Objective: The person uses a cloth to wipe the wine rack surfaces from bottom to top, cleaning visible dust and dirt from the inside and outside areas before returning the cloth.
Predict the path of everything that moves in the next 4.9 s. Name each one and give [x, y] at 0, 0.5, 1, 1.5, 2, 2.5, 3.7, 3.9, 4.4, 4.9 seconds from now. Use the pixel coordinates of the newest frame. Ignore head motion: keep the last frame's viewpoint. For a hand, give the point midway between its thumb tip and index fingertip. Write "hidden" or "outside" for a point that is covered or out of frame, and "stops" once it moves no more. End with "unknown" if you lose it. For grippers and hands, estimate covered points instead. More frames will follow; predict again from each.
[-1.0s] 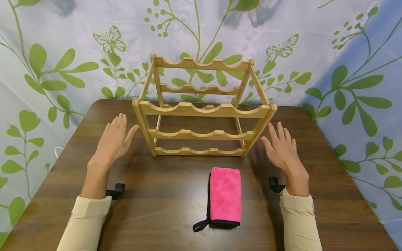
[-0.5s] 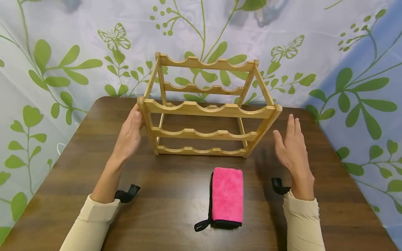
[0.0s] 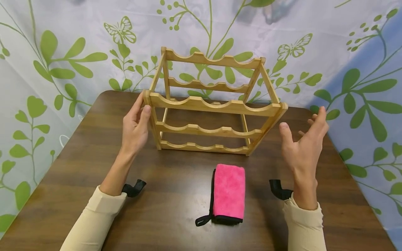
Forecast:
pink cloth with black trim: [229, 194] [229, 194] [226, 193] [212, 185] [206, 185] [205, 187] [178, 111] [168, 110] stops
right hand: [306, 115] [245, 152] [216, 178] [206, 185] [201, 186] [197, 185] [176, 118] [162, 113] [165, 107] [169, 107]

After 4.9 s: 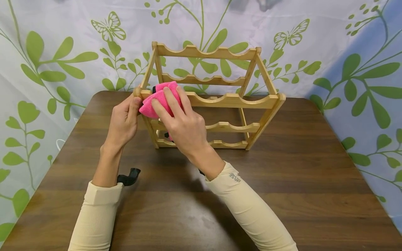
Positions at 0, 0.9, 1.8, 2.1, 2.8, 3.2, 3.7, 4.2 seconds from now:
pink cloth with black trim: [163, 105] [184, 107] [196, 109] [196, 109] [196, 108] [204, 110] [208, 109] [219, 107]
right hand: [161, 105] [182, 107] [197, 107] [196, 106] [196, 106] [204, 106] [209, 106] [220, 102]

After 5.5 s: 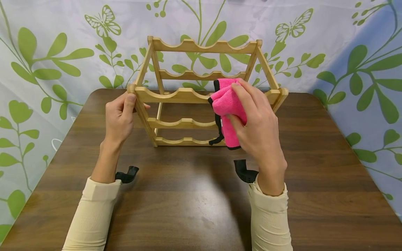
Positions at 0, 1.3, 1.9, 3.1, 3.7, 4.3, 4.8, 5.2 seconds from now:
pink cloth with black trim: [230, 106] [258, 106] [211, 102] [165, 126] [165, 125] [168, 124] [174, 125] [180, 126]
right hand: [232, 100] [262, 96] [219, 98] [162, 133] [166, 127] [172, 128] [177, 127] [183, 125]

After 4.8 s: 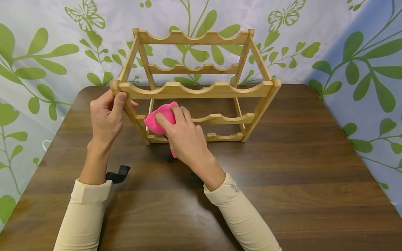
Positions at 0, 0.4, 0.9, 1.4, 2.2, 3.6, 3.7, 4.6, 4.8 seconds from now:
pink cloth with black trim: [163, 122] [170, 123] [177, 125] [184, 125] [195, 124] [214, 123] [216, 123] [222, 120] [232, 100]
right hand: [167, 124] [173, 122] [181, 121] [187, 124] [197, 121] [220, 119] [222, 118] [231, 112] [245, 97]

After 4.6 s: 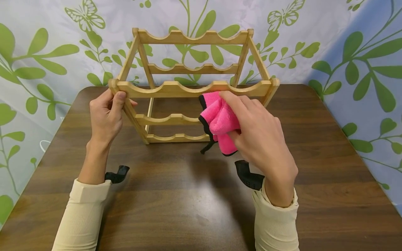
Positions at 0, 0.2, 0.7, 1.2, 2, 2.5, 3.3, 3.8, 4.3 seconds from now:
pink cloth with black trim: [221, 119] [231, 99] [248, 84] [244, 90] [234, 87] [158, 102] [156, 103] [161, 103] [175, 97]
right hand: [230, 111] [243, 95] [264, 71] [233, 87] [229, 85] [153, 118] [158, 116] [163, 114] [175, 110]

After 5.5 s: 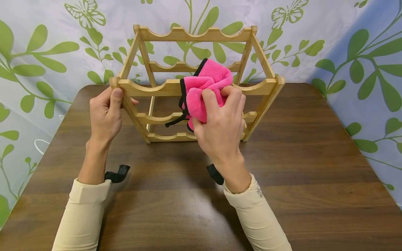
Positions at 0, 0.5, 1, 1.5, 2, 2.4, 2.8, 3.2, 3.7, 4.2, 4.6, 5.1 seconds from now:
pink cloth with black trim: [207, 92] [221, 91] [239, 95] [258, 83] [280, 81] [278, 84] [281, 88] [283, 91] [283, 89] [278, 88] [280, 93] [279, 100]
left hand: [129, 89] [128, 89] [128, 89] [128, 89] [129, 89] [128, 88] [129, 90] [122, 81] [184, 76] [234, 83] stops
right hand: [202, 101] [217, 98] [238, 98] [265, 80] [286, 70] [282, 78] [285, 83] [288, 87] [287, 86] [276, 80] [282, 82] [282, 91]

